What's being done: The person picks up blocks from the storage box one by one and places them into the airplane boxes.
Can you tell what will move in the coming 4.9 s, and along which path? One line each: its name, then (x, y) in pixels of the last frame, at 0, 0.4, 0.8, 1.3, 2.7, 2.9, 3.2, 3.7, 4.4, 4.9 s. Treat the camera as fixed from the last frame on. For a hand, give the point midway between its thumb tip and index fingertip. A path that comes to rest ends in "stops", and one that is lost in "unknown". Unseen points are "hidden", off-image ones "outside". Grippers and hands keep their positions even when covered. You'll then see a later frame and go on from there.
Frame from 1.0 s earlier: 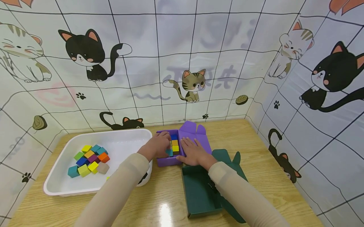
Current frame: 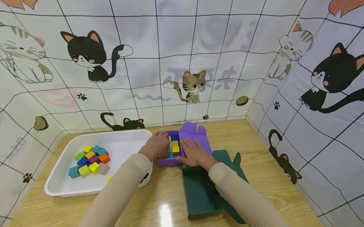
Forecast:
plain wooden block: (104, 168) (104, 168) (104, 168) (104, 168) (108, 162) (111, 155) (122, 150) (143, 145) (169, 144) (176, 150)
left hand: (168, 154) (154, 146) (128, 149) (104, 166) (107, 162) (113, 157) (123, 152) (145, 145) (172, 145) (179, 150)

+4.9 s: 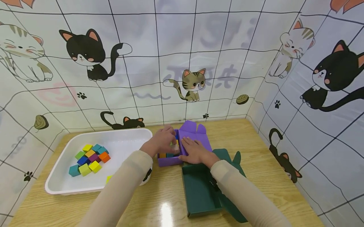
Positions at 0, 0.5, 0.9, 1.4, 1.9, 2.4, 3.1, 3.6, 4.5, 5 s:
purple cardboard box: (181, 145) (181, 145) (181, 145) (181, 145) (181, 145) (181, 145) (184, 141) (186, 139) (189, 136) (199, 134)
left hand: (178, 149) (178, 152) (179, 151) (178, 151) (171, 146) (157, 158) (155, 162) unknown

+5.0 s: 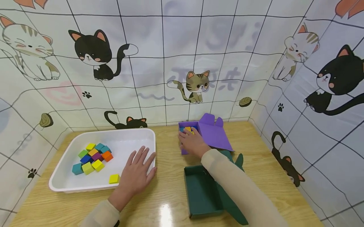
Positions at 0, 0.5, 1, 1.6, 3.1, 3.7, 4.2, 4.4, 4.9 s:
purple cardboard box: (202, 135) (218, 133) (226, 130) (233, 129) stops
dark green cardboard box: (214, 187) (214, 187) (214, 187) (214, 187) (214, 186) (206, 173) (201, 164) stops
right hand: (181, 141) (198, 139) (209, 137) (217, 135) (193, 168) (185, 157) (181, 148) (182, 147) (200, 157)

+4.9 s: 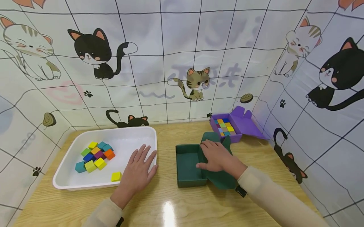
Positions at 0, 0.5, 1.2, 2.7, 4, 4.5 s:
dark green cardboard box: (203, 162) (203, 162) (191, 159) (185, 151) stops
right hand: (201, 155) (200, 162) (188, 160) (182, 152) stops

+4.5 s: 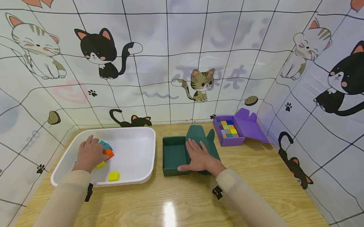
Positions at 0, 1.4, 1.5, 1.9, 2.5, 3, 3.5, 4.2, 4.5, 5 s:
red-orange block: (109, 153) (113, 141) (118, 138) (152, 130) (171, 134) (174, 141) (175, 145) (175, 146) (174, 147) (170, 148)
left hand: (107, 157) (112, 143) (118, 140) (151, 131) (170, 134) (174, 141) (173, 143) (173, 145) (172, 144) (164, 138)

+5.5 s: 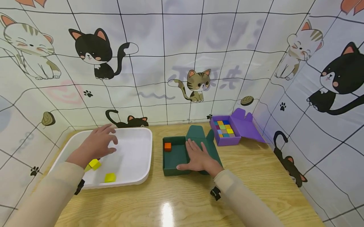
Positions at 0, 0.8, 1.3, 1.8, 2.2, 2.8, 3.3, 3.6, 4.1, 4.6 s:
yellow block: (110, 178) (111, 177) (110, 170) (119, 151) (144, 142) (167, 143) (171, 146) stops
left hand: (118, 150) (113, 180) (111, 173) (120, 153) (146, 142) (170, 142) (172, 146) stops

